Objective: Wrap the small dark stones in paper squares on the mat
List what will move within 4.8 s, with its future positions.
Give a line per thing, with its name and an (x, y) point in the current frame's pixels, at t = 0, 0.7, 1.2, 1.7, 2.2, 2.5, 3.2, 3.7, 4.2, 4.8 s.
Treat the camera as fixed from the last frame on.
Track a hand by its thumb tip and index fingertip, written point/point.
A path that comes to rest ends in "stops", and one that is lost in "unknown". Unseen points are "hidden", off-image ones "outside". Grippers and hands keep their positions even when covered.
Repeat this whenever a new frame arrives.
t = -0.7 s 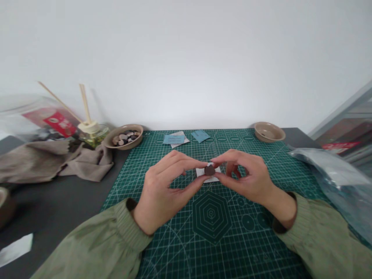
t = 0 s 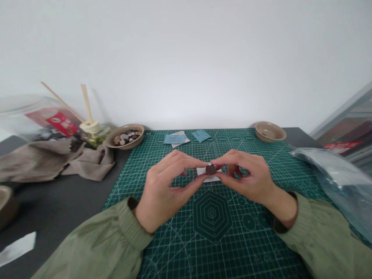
small dark stone: (211, 170) (217, 159) (223, 161) (222, 161) (223, 162) (223, 161) (223, 161) (220, 158) (213, 170) (213, 170)
smudged white paper square with blue back: (210, 175) (210, 175) (210, 173) (210, 175) (206, 167) (206, 166) (208, 164) (210, 174) stops
left hand: (207, 175)/(209, 169) (205, 177)/(205, 160) (199, 173)/(202, 166) (200, 173)/(201, 168) (196, 166)/(197, 159) (195, 171)/(203, 169) (200, 162)/(200, 161) (207, 172)/(206, 153) (211, 176)/(212, 169) (208, 174)/(210, 168)
right hand: (217, 175)/(213, 166) (220, 168)/(221, 158) (225, 163)/(223, 161) (225, 162)/(225, 161) (224, 162)/(226, 161) (224, 162)/(226, 161) (225, 162)/(226, 161) (219, 162)/(219, 158) (217, 179)/(214, 166) (217, 179)/(216, 165)

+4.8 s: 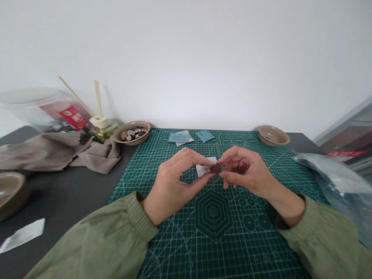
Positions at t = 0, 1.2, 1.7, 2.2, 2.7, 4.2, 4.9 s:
left hand: (212, 172)/(214, 167) (206, 180)/(211, 170) unknown
right hand: (220, 178)/(220, 164) (216, 172)/(215, 167) (216, 173)/(216, 169) (216, 176)/(216, 173) (216, 175)/(216, 172) (217, 173)/(217, 171) (215, 172)/(215, 166)

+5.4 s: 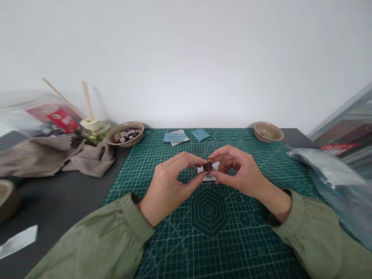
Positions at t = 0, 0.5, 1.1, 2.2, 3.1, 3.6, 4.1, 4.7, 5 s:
small dark stone: (208, 166) (209, 167) (209, 167) (214, 161) (224, 163) (221, 161) (222, 159) stops
smudged white paper square with blue back: (209, 174) (209, 174) (209, 174) (209, 174) (209, 174) (207, 175) (206, 174) (205, 144) (200, 165)
left hand: (207, 173)/(207, 167) (205, 172)/(207, 166) (205, 172)/(206, 165) (208, 173)/(207, 159) (200, 170)/(203, 162) (200, 169)/(202, 165) (201, 166)/(201, 161) (191, 152)/(201, 151) (192, 165)/(194, 168)
right hand: (211, 177)/(211, 161) (213, 175)/(212, 164) (214, 173)/(212, 164) (217, 171)/(218, 161) (226, 164)/(226, 163) (223, 164)/(224, 162) (224, 162)/(224, 159) stops

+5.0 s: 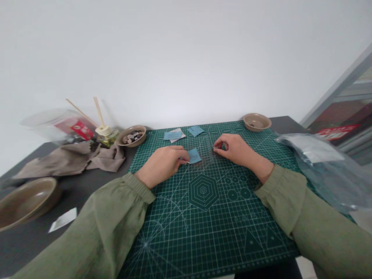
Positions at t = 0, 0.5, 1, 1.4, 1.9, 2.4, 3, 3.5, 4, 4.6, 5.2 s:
small dark stone: (213, 149) (213, 147) (202, 154) (200, 156) (200, 157) (200, 156) (200, 157) (200, 155) (212, 153) (203, 160) (205, 160)
smudged white paper square with blue back: (194, 156) (190, 150) (190, 150) (190, 150) (190, 150) (190, 150) (190, 150) (190, 150) (199, 158) (203, 161) (203, 161)
left hand: (187, 157)/(189, 159) (188, 146)/(184, 136) (202, 158)/(201, 151) (196, 159)/(197, 154) (197, 160)/(198, 154) (197, 160)/(196, 154) (197, 161)/(196, 155) (197, 160)/(197, 155) (196, 167)/(200, 157) (200, 168)/(205, 160) (201, 166)/(204, 160)
right hand: (216, 151)/(216, 148) (213, 149)/(214, 147) (205, 159)/(203, 153) (204, 161)/(201, 153) (207, 161)/(201, 152) (206, 162)/(200, 152) (205, 162)/(201, 153) (205, 162)/(201, 152) (216, 157)/(212, 154) (205, 167)/(204, 158) (207, 162)/(207, 159)

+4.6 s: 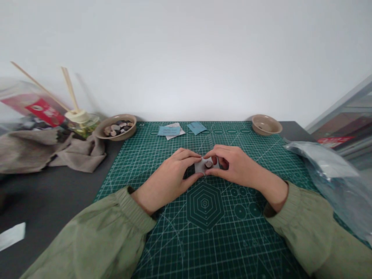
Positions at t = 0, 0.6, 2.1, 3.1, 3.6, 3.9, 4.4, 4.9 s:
right hand: (207, 173)/(206, 162) (209, 167)/(210, 164) (207, 168)/(207, 165) (207, 167)/(208, 167) (208, 176)/(211, 166) (209, 168)/(209, 164) stops

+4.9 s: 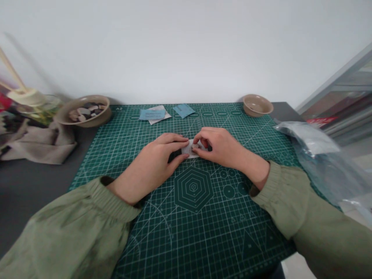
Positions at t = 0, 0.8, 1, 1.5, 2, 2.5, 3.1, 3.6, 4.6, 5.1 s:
small dark stone: (193, 147) (191, 151) (199, 146) (198, 133) (207, 117) (206, 119) (196, 143) (197, 146) (207, 140) (207, 132)
smudged white paper square with blue back: (191, 149) (191, 149) (191, 149) (191, 149) (186, 134) (193, 146) (194, 146) (194, 146) (187, 149) (185, 144)
left hand: (189, 155)/(193, 147) (189, 154)/(193, 146) (189, 155)/(193, 147) (189, 150)/(188, 145) (183, 146)/(189, 146) (185, 140)/(186, 136) (187, 155)/(191, 147) (188, 155)/(191, 147) (185, 150)/(182, 139) (180, 144)/(179, 137)
right hand: (197, 150)/(197, 146) (196, 153)/(196, 149) (198, 150)/(198, 147) (199, 135)/(202, 132) (205, 120)/(210, 118) (205, 121)/(209, 120) (197, 147)/(199, 143) (197, 149)/(198, 146) (209, 143)/(210, 141) (208, 135)/(210, 133)

